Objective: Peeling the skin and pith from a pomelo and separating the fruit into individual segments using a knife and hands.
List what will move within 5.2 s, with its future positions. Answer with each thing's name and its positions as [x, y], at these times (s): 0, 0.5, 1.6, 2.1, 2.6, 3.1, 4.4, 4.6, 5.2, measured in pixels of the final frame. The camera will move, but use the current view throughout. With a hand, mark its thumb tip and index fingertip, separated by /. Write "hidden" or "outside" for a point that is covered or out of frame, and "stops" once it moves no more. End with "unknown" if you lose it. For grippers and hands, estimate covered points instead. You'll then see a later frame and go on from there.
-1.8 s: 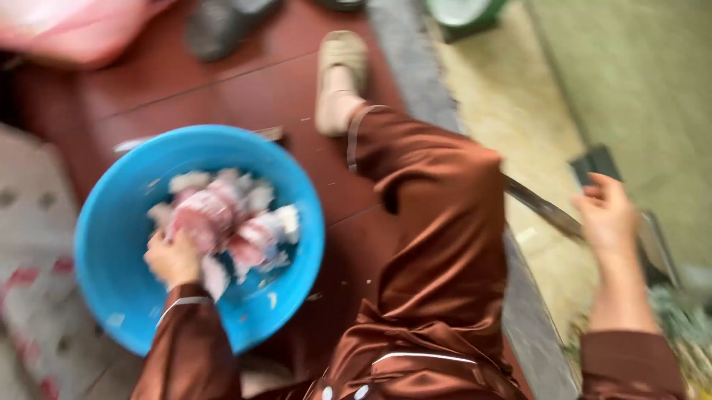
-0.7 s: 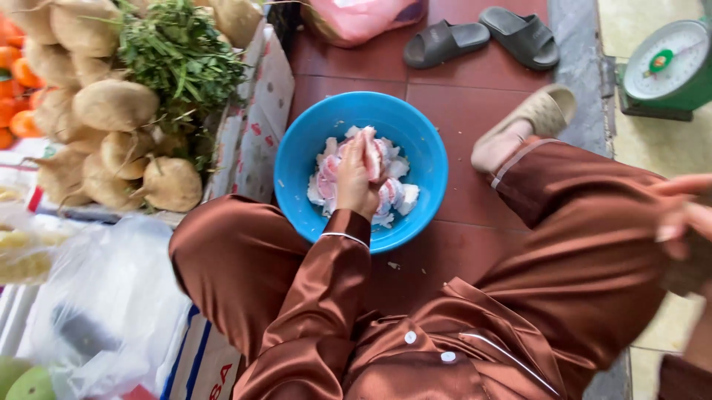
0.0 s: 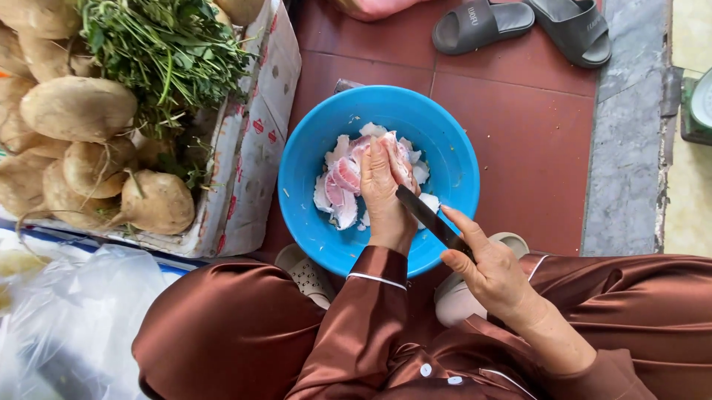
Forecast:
dark-bladed knife with wooden handle: [438, 228] [437, 227] [434, 211] [441, 216] [447, 203] [456, 207] [492, 182] stops
pink pomelo segment: [398, 162] [404, 168] [434, 174] [428, 171] [445, 172] [443, 175] [453, 197] [453, 200] [445, 213]
left hand: [370, 145]/[389, 151] [373, 144]/[390, 156] [413, 146]/[427, 157] [412, 144]/[428, 159] [419, 146]/[430, 164] [427, 146]/[439, 164] [453, 162]/[466, 153] [458, 166]/[467, 154] [465, 190]/[462, 178]
right hand: [445, 255]/[445, 208] [443, 256]/[446, 206] [433, 243]/[444, 186] [443, 249]/[452, 190] [450, 234]/[460, 177] [463, 247]/[471, 185] [509, 188]/[486, 159] [502, 191]/[484, 162] [513, 190]/[489, 162]

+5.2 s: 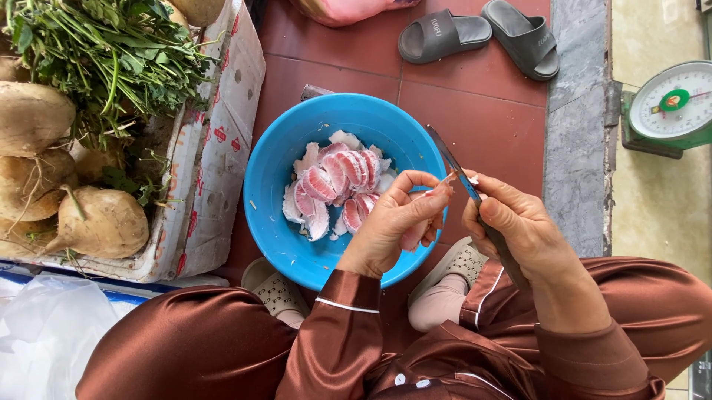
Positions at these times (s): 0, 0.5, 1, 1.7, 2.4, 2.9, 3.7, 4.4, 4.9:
dark-bladed knife with wooden handle: [476, 200] [465, 200] [392, 199] [416, 210] stops
pink pomelo segment: [421, 222] [433, 210] [349, 187] [396, 192] [346, 174] [366, 176] [371, 177] [377, 180] [376, 186]
left hand: [439, 199]/[436, 187] [438, 225]/[440, 214] [341, 159]/[358, 163] [421, 199]/[402, 156] [287, 165]/[335, 136] [318, 170]/[362, 135] [367, 164]/[365, 150] [380, 168]/[366, 154] [399, 200]/[373, 155]
right hand: [485, 199]/[461, 171] [477, 192]/[452, 169] [409, 208]/[405, 201] [400, 160]/[409, 177] [395, 210]/[391, 204] [377, 175]/[374, 174] [388, 190]/[386, 186] [401, 198]/[395, 195] [408, 199]/[400, 195]

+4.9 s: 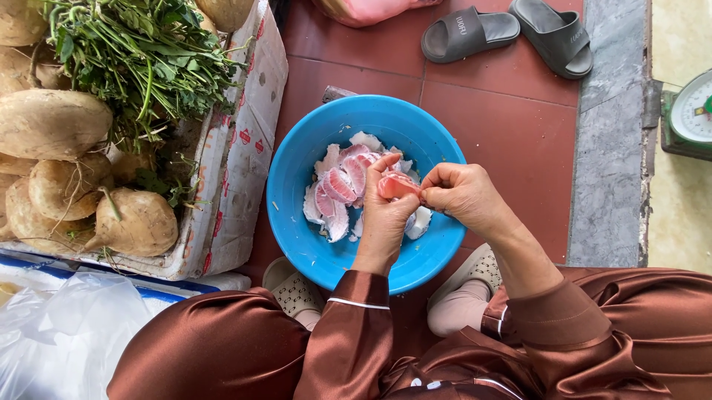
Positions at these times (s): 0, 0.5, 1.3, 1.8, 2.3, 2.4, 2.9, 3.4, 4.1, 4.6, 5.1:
pink pomelo segment: [397, 186] [393, 185] [404, 185] [408, 200] [389, 182] [387, 182] [390, 186] [374, 185] [405, 170] [410, 174] [415, 171]
left hand: [421, 200]/[395, 154] [421, 201]/[400, 161] [418, 211]/[418, 172] [389, 177]/[404, 187] [360, 157]/[383, 158] [362, 158]/[383, 159] [372, 155]/[395, 168] [375, 161]/[368, 153] [387, 170]/[373, 172] [404, 175]/[395, 161] [408, 175]/[402, 160]
right hand: [430, 199]/[422, 195] [430, 197]/[425, 186] [419, 181]/[416, 168] [412, 181]/[412, 184] [404, 197]/[413, 167] [397, 199]/[402, 175] [428, 160]/[430, 164] [416, 176]/[419, 151] [421, 177]/[424, 170] [432, 164]/[428, 156] [436, 159]/[433, 154]

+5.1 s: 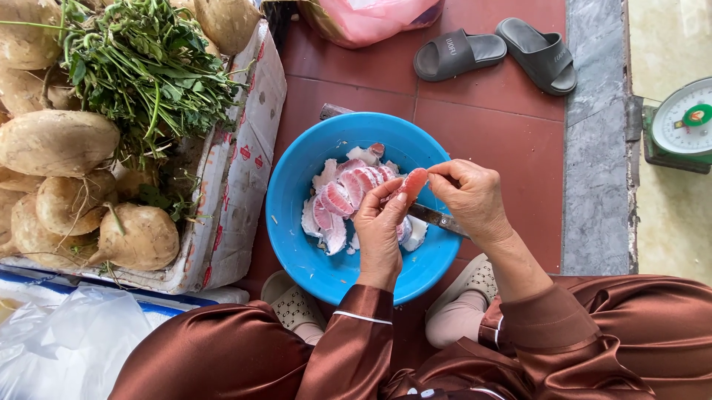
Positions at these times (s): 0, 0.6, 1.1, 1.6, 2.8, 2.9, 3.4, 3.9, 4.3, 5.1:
pink pomelo segment: [411, 189] [414, 194] [403, 196] [403, 196] [418, 211] [418, 213] [405, 206] [405, 216] [394, 213] [400, 209]
left hand: [404, 193]/[397, 178] [413, 195]/[412, 180] [421, 198]/[406, 181] [421, 199]/[407, 182] [418, 199]/[426, 188] [412, 197]/[424, 190] [394, 188]/[411, 182] [396, 190]/[407, 189] [379, 184]/[388, 181] [393, 184]/[396, 178]
right hand: [431, 177]/[428, 172] [435, 183]/[430, 181] [427, 186]/[424, 186] [430, 188]/[424, 188] [428, 206]/[424, 206] [429, 208]/[424, 208] [415, 199]/[416, 194] [418, 193]/[418, 201] [423, 199]/[421, 201] [408, 202]/[405, 201]

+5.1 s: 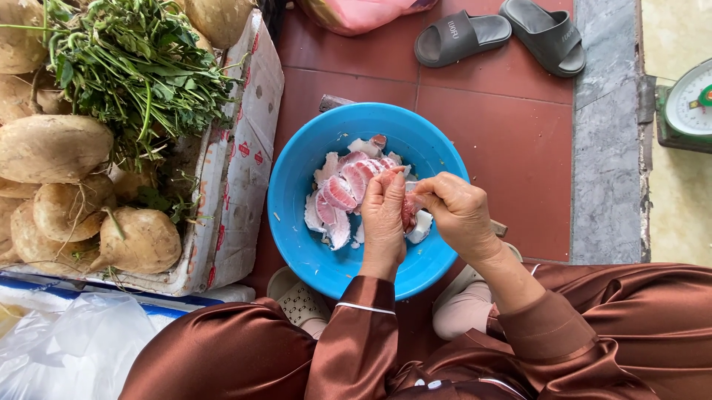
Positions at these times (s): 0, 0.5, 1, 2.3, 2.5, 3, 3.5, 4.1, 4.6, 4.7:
pink pomelo segment: [406, 202] [397, 204] [390, 201] [390, 187] stops
left hand: [398, 177]/[401, 170] [387, 175]/[398, 164] [367, 173]/[378, 164] [378, 179]/[379, 163] [379, 179]/[379, 164] [381, 180]/[379, 165] [379, 178]/[377, 164] stops
right hand: [414, 195]/[412, 194] [424, 181]/[420, 171] [417, 188]/[422, 199] [401, 195]/[399, 187] [408, 193]/[401, 187] [410, 195]/[402, 188] [407, 196]/[402, 190] stops

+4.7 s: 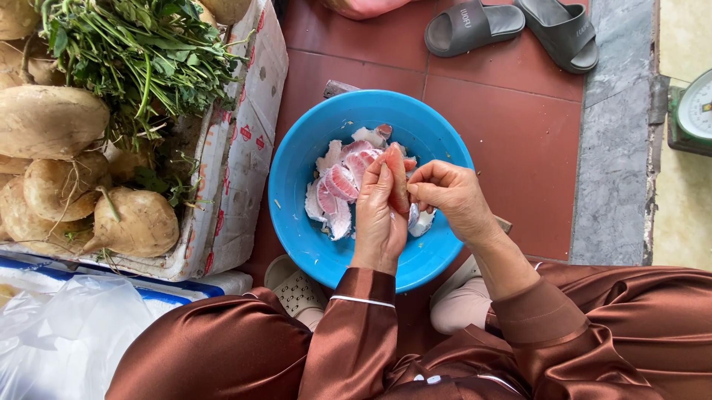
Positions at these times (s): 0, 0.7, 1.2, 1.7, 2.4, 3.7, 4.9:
pink pomelo segment: [397, 178] [397, 177] [393, 175] [381, 172] [399, 170] [386, 170] [380, 174]
left hand: [387, 166]/[387, 151] [385, 166]/[385, 152] [380, 166]/[380, 151] [367, 161]/[368, 147] [387, 165]/[389, 147] [374, 163]/[374, 146] [362, 164]/[363, 150]
right hand: [413, 192]/[409, 186] [415, 190]/[411, 184] [417, 189]/[416, 186] [413, 194]/[409, 190] [410, 192]/[405, 187] [416, 190]/[415, 185] [440, 182]/[440, 177]

